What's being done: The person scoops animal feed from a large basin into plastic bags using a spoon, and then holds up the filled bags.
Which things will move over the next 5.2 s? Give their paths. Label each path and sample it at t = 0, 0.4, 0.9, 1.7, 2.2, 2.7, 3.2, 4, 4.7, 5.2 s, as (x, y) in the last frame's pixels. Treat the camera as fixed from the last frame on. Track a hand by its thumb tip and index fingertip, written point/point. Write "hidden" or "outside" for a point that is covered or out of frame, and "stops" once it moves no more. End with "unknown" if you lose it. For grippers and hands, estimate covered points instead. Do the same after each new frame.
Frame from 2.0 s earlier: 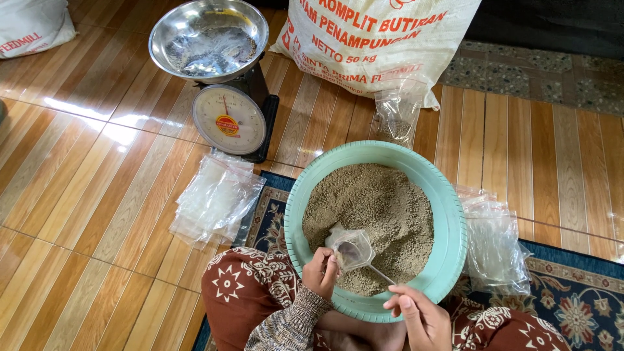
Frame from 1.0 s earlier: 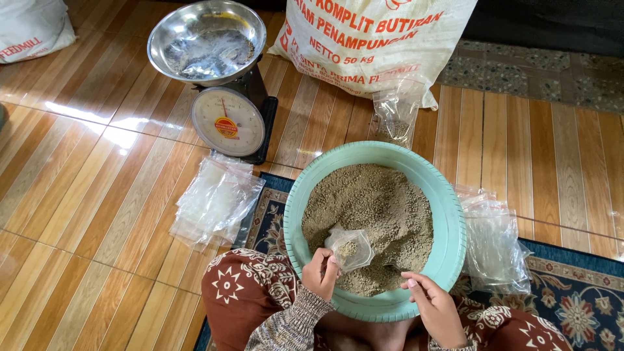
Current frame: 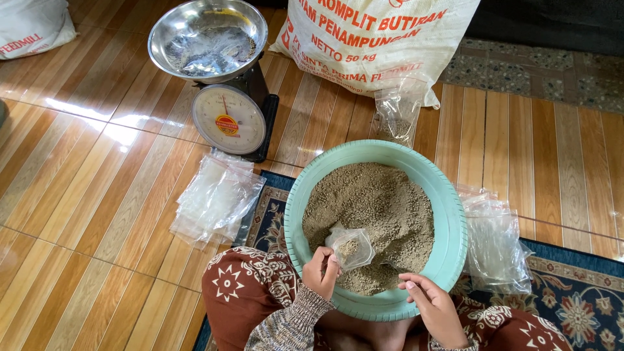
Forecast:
clear zip bag with feed: (350, 248) (349, 248) (349, 247) (376, 279) (389, 281) (388, 280) (321, 247) (322, 247) (321, 243) (322, 242)
metal spoon: (401, 274) (401, 274) (407, 306) (407, 306) (407, 306) (407, 306) (395, 286) (401, 277) (397, 274) (397, 273)
left hand: (334, 257)/(337, 258) (334, 257)/(337, 257) (333, 257)/(337, 256) (353, 263)/(354, 271) (392, 337)/(390, 259) (378, 308)/(377, 280) (324, 256)/(307, 229) (328, 253)/(307, 233) (322, 255)/(305, 233) (324, 257)/(306, 234)
right hand: (410, 287)/(399, 278) (411, 288)/(400, 281) (434, 299)/(434, 305) (401, 271)/(392, 255) (418, 279)/(409, 259) (469, 297)/(466, 282) (406, 313)/(403, 300) (408, 290)/(416, 274) (411, 292)/(411, 278) (411, 292)/(411, 279)

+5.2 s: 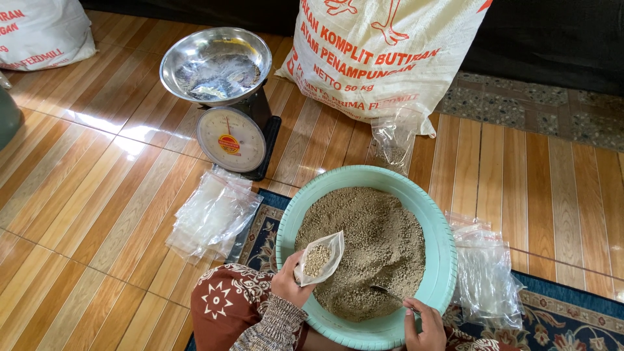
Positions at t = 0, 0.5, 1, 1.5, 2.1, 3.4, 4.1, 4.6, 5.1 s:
clear zip bag with feed: (320, 259) (321, 259) (322, 258) (321, 257) (323, 257) (326, 254) (342, 267) (345, 271) (335, 266)
metal spoon: (394, 295) (394, 295) (394, 296) (395, 296) (396, 298) (397, 315) (419, 297) (400, 293) (340, 291)
left hand: (321, 275)/(304, 250) (320, 274)/(303, 250) (319, 275)/(303, 250) (318, 275)/(304, 251) (318, 275)/(304, 250) (318, 273)/(305, 250) (318, 280)/(315, 255) (325, 287)/(318, 256) (317, 279)/(308, 249)
right hand: (408, 316)/(408, 303) (409, 316)/(408, 303) (408, 316)/(408, 303) (408, 316)/(408, 304) (410, 317)/(408, 303) (406, 313)/(402, 304) (460, 314)/(452, 305) (423, 308)/(419, 300) (343, 307)/(341, 297)

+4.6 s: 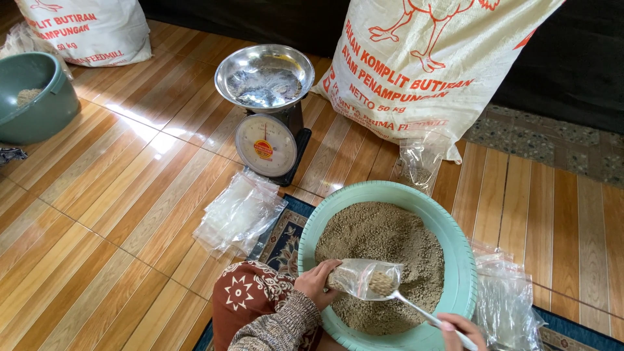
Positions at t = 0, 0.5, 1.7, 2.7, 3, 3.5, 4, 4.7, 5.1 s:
clear zip bag with feed: (365, 279) (356, 272) (352, 261) (352, 262) (351, 261) (354, 261) (371, 278) (365, 269) (358, 270)
metal spoon: (417, 308) (360, 294) (391, 313) (407, 312) (399, 314) (412, 314) (399, 297) (385, 295) (423, 302)
left hand: (343, 292)/(340, 261) (336, 282)/(331, 251) (333, 281)/(327, 251) (330, 281)/(326, 251) (331, 280)/(327, 252) (332, 279)/(328, 251) (337, 285)/(342, 260) (331, 282)/(335, 255) (334, 283)/(335, 252)
right hand: (439, 327)/(435, 319) (362, 310)/(361, 301) (398, 324)/(394, 315) (430, 313)/(426, 305) (429, 316)/(426, 306) (447, 327)/(446, 317) (413, 306)/(411, 295) (388, 317)/(387, 307) (437, 320)/(433, 311)

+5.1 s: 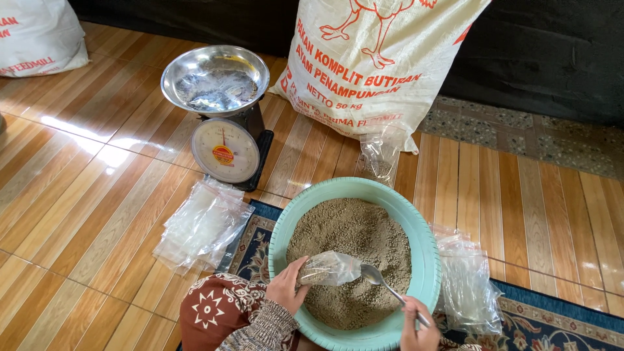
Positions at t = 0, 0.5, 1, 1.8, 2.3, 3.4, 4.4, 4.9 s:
clear zip bag with feed: (330, 269) (333, 262) (332, 261) (334, 265) (342, 277) (356, 278) (352, 286) (372, 290)
metal spoon: (393, 292) (367, 304) (378, 304) (408, 285) (349, 292) (414, 302) (393, 332) (393, 332)
left hand: (307, 286)/(305, 255) (306, 282)/(302, 255) (305, 281)/(302, 254) (305, 282)/(306, 258) (316, 283)/(313, 258) (338, 278)/(344, 267) (330, 259)/(341, 256) (360, 327)/(359, 260)
right hand: (407, 307)/(402, 299) (369, 308)/(368, 304) (388, 298)/(380, 291) (438, 290)/(432, 278) (344, 289)/(338, 279) (410, 300)/(401, 310) (367, 280)/(362, 277) (394, 286)/(380, 284)

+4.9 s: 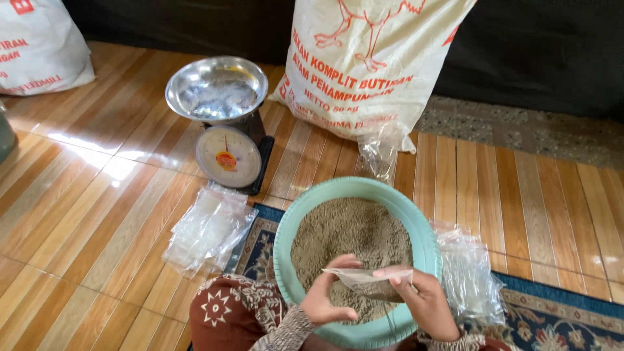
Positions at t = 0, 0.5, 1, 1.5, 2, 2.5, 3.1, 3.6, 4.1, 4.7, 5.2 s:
clear zip bag with feed: (371, 284) (362, 276) (355, 277) (347, 282) (335, 273) (325, 270) (331, 269) (329, 259) (333, 262) (337, 265) (333, 268)
metal spoon: (390, 321) (390, 321) (390, 321) (390, 321) (391, 290) (372, 259) (367, 278) (373, 272) (417, 254) (388, 271) (336, 263)
left hand: (359, 319)/(357, 255) (363, 324)/(364, 297) (358, 321)/(360, 295) (328, 298)/(323, 272) (321, 282)/(312, 262) (315, 279)/(302, 259) (314, 281)/(304, 257) (314, 281)/(302, 250) (315, 283)/(306, 255) stops
right hand: (391, 278)/(378, 277) (388, 306)/(412, 243) (376, 315)/(377, 292) (399, 295)/(391, 285) (415, 299)/(405, 293) (397, 281)/(381, 261) (376, 282)/(362, 278) (393, 287)/(383, 274) (455, 277)/(440, 273) (433, 273)/(417, 283) (351, 266)/(344, 273)

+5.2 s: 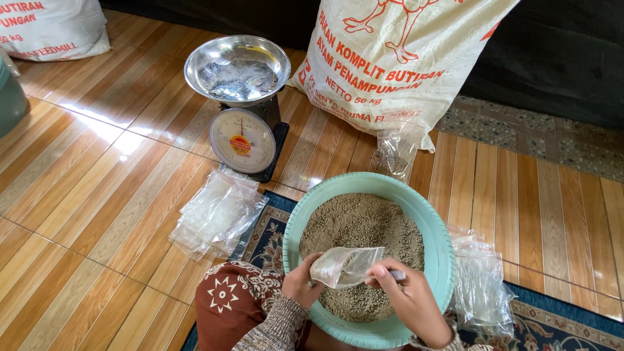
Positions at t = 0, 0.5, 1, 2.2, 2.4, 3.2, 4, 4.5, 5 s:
clear zip bag with feed: (346, 267) (349, 264) (348, 256) (316, 238) (332, 246) (358, 261) (363, 272) (362, 266) (339, 245)
metal spoon: (382, 274) (380, 265) (426, 278) (377, 298) (378, 300) (423, 310) (388, 277) (389, 254) hidden
left hand: (325, 282)/(321, 253) (321, 281)/(320, 252) (323, 279)/(318, 250) (325, 269)/(312, 255) (327, 274)/(315, 251) (328, 281)/(324, 254) (330, 284)/(330, 258) (330, 282)/(329, 257) (331, 275)/(323, 253)
right hand: (375, 270)/(365, 276) (383, 265)/(380, 262) (426, 277)/(417, 272) (392, 308)/(377, 303) (390, 308)/(384, 300) (455, 321)/(442, 313) (407, 277)/(394, 275) (414, 264)/(401, 249) (449, 299)/(437, 289)

